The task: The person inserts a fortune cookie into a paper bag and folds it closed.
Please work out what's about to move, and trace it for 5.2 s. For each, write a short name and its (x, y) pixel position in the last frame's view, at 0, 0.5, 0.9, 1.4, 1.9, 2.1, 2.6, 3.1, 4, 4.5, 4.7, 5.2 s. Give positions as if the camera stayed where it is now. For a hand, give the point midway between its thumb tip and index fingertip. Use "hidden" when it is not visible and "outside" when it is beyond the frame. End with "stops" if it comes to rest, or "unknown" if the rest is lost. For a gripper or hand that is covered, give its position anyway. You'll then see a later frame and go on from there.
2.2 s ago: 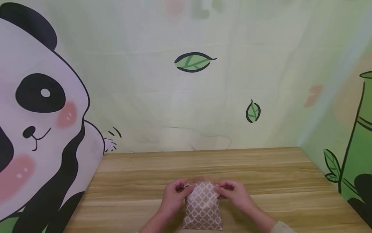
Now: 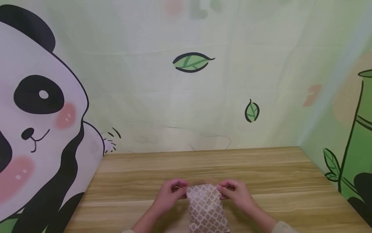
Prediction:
left hand: (186, 181) (189, 179) (188, 184) (188, 183) (190, 185) (189, 185) (189, 185) (191, 185) stops
right hand: (213, 182) (214, 182) (214, 183) (212, 185) (213, 184) (213, 184) (214, 183) (202, 179) (201, 182) (203, 184) (206, 184) (212, 185)

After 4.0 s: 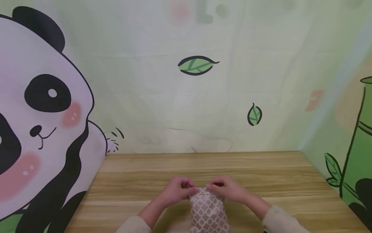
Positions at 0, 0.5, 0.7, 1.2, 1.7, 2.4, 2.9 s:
left hand: (194, 185) (196, 185) (195, 185) (195, 186) (197, 189) (196, 192) (192, 192)
right hand: (203, 184) (205, 186) (208, 185) (214, 187) (213, 187) (210, 194) (212, 193)

